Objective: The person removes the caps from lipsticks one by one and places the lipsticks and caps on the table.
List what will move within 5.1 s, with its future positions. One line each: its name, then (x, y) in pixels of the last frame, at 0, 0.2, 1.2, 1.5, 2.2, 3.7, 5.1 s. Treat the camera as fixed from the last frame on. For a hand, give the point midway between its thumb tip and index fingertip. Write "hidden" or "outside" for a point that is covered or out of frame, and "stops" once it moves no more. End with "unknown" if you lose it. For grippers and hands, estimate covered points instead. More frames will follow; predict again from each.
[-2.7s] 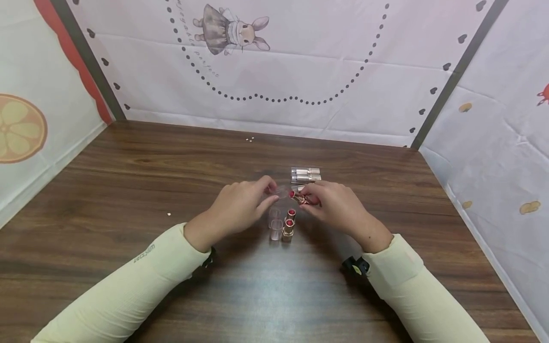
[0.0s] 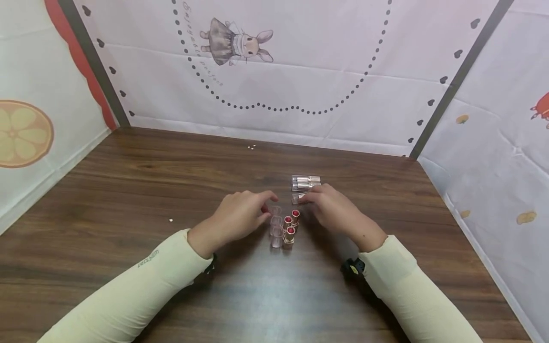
clear lipstick cap: (298, 198) (298, 199) (299, 189) (296, 198) (292, 192) (284, 195) (279, 193)
left hand: (264, 208) (264, 208) (261, 207) (262, 205) (264, 205) (276, 195) (272, 194)
right hand: (294, 204) (294, 201) (292, 196) (287, 202) (281, 197) (278, 199) (286, 197)

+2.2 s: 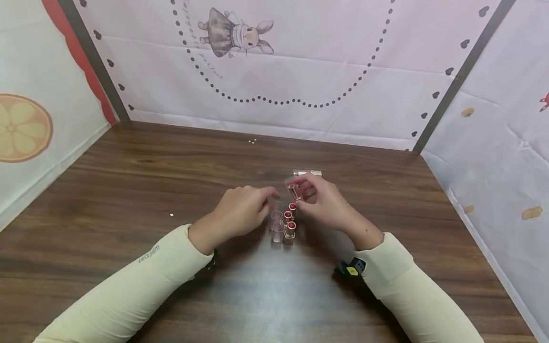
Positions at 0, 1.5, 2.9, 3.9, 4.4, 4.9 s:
clear lipstick cap: (293, 188) (284, 190) (279, 188) (279, 184) stops
left hand: (264, 200) (276, 191) (272, 189) (272, 186) stops

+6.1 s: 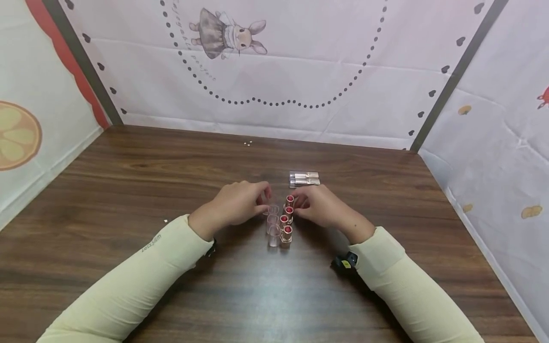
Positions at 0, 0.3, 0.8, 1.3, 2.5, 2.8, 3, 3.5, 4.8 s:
rose-gold lipstick tube: (308, 182) (308, 182) (308, 182) (301, 182) (300, 186) (301, 186) (300, 184) (299, 190) (284, 199)
clear lipstick cap: (296, 183) (296, 183) (296, 183) (293, 183) (293, 186) (293, 185) (291, 184) (287, 189) (273, 197)
left hand: (259, 204) (260, 205) (259, 208) (259, 208) (259, 209) (259, 209) (258, 209) (256, 184) (268, 201)
right hand: (281, 205) (292, 189) (290, 180) (291, 180) (293, 188) (294, 188) (291, 187) (285, 194) (275, 205)

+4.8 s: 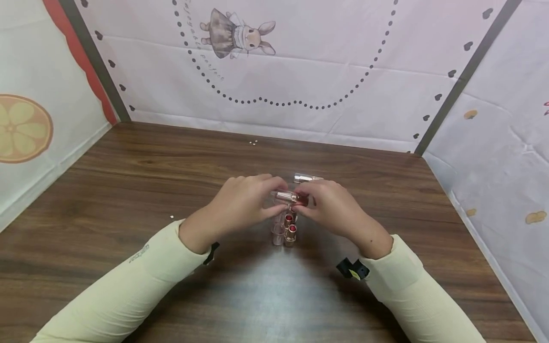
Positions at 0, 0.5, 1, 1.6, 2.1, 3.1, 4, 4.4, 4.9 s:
clear lipstick cap: (281, 195) (280, 198) (280, 198) (281, 201) (280, 200) (281, 201) (280, 205) stops
left hand: (275, 200) (276, 201) (276, 204) (277, 206) (275, 204) (277, 206) (279, 210) stops

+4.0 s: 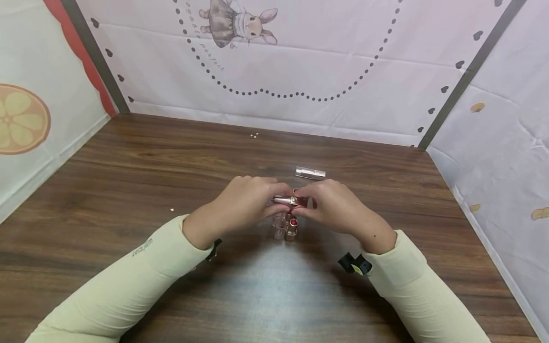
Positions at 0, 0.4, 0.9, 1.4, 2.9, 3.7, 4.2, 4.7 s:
left hand: (280, 205) (280, 206) (279, 207) (280, 207) (276, 209) (276, 202) (274, 201) (271, 198)

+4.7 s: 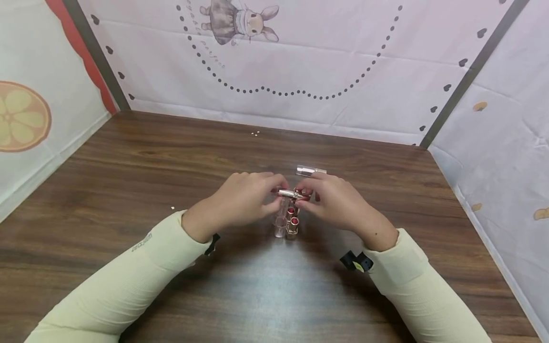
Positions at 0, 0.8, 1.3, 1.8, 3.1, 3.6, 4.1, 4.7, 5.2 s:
rose-gold lipstick tube: (294, 194) (295, 196) (295, 194) (298, 191) (307, 181) (308, 180) (307, 180) (303, 180) (302, 182)
clear lipstick cap: (283, 192) (284, 195) (282, 191) (278, 187) (274, 177) (271, 175) (267, 178) (270, 184) (273, 185)
left hand: (272, 196) (272, 198) (272, 195) (272, 190) (266, 177) (264, 177) (260, 180) (263, 182) (264, 186)
right hand: (284, 201) (285, 202) (285, 199) (288, 196) (295, 186) (298, 185) (295, 186) (290, 188) (290, 192)

